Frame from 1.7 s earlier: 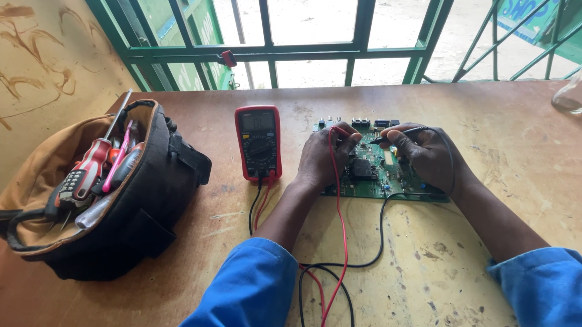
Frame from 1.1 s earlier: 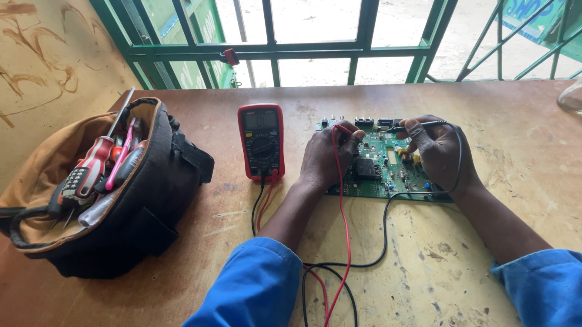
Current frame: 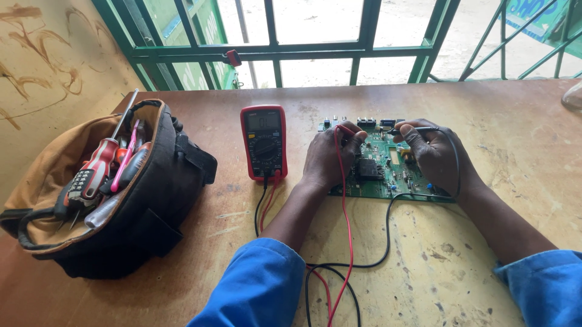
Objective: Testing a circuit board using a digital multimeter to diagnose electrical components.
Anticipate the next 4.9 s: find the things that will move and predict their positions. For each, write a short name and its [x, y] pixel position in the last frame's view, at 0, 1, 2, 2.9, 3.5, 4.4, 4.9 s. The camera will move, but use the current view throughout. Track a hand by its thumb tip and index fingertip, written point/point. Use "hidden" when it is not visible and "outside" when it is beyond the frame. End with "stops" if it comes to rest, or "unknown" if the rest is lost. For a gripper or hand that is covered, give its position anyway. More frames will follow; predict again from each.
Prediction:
black multimeter probe: [409, 131] [402, 132] [401, 138] stops
right hand: [403, 122]/[393, 124] [396, 127]/[388, 123] [394, 138]/[389, 130] stops

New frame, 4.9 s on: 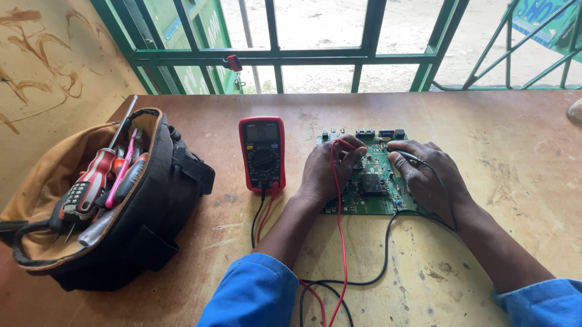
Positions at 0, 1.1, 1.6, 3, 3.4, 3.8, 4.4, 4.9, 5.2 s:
right hand: [396, 152]/[387, 144] [399, 144]/[391, 140] [394, 147]/[381, 144] [389, 150]/[379, 152] [388, 151]/[378, 152] [403, 138]/[393, 148] [400, 139]/[394, 153] [398, 142]/[393, 156] [394, 143]/[390, 152]

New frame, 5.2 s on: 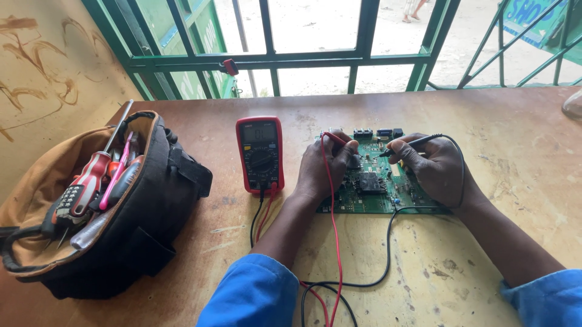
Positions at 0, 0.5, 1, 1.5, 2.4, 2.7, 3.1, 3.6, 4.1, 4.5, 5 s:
black multimeter probe: [407, 145] [413, 140] [410, 142] [411, 144] [417, 141] [421, 143] [416, 143] [412, 146] [413, 144] [413, 144] [389, 163]
right hand: [391, 140]/[388, 150] [406, 131]/[396, 136] [403, 137]/[392, 139] [401, 138]/[392, 146] [406, 135]/[397, 144] [412, 128]/[404, 152] [408, 132]/[401, 155] [403, 138]/[395, 149] [404, 136]/[394, 148] [401, 140]/[392, 147] [372, 157]/[367, 166]

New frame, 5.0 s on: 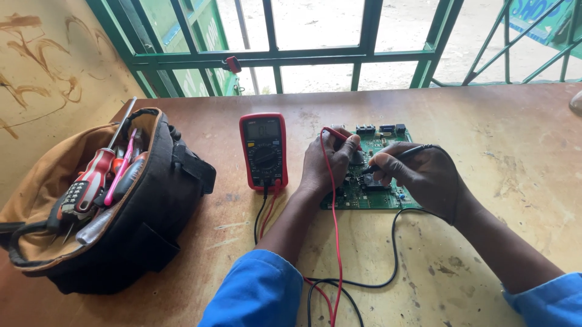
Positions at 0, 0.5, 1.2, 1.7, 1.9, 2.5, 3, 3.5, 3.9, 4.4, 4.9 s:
red multimeter probe: [338, 135] [340, 136] [338, 135] [328, 131] [319, 128] [322, 129] [335, 129] [345, 134] stops
black multimeter probe: [393, 160] [390, 164] [400, 150] [393, 154] [389, 158] [380, 164] [426, 137] [419, 138] stops
left hand: [359, 136]/[360, 142] [358, 138]/[359, 142] [355, 134]/[357, 142] [340, 127]/[340, 137] [330, 122]/[331, 131] [339, 124]/[336, 130] [350, 126]/[350, 131] [362, 134]/[362, 144] [360, 135]/[360, 142] [362, 139]/[363, 149] [362, 142]/[364, 149]
right hand: [376, 154]/[370, 163] [367, 164]/[358, 168] [389, 141]/[382, 152] [386, 141]/[378, 151] [383, 144]/[373, 161] [373, 155]/[365, 172] [416, 132]/[409, 143] [411, 132]/[404, 140] stops

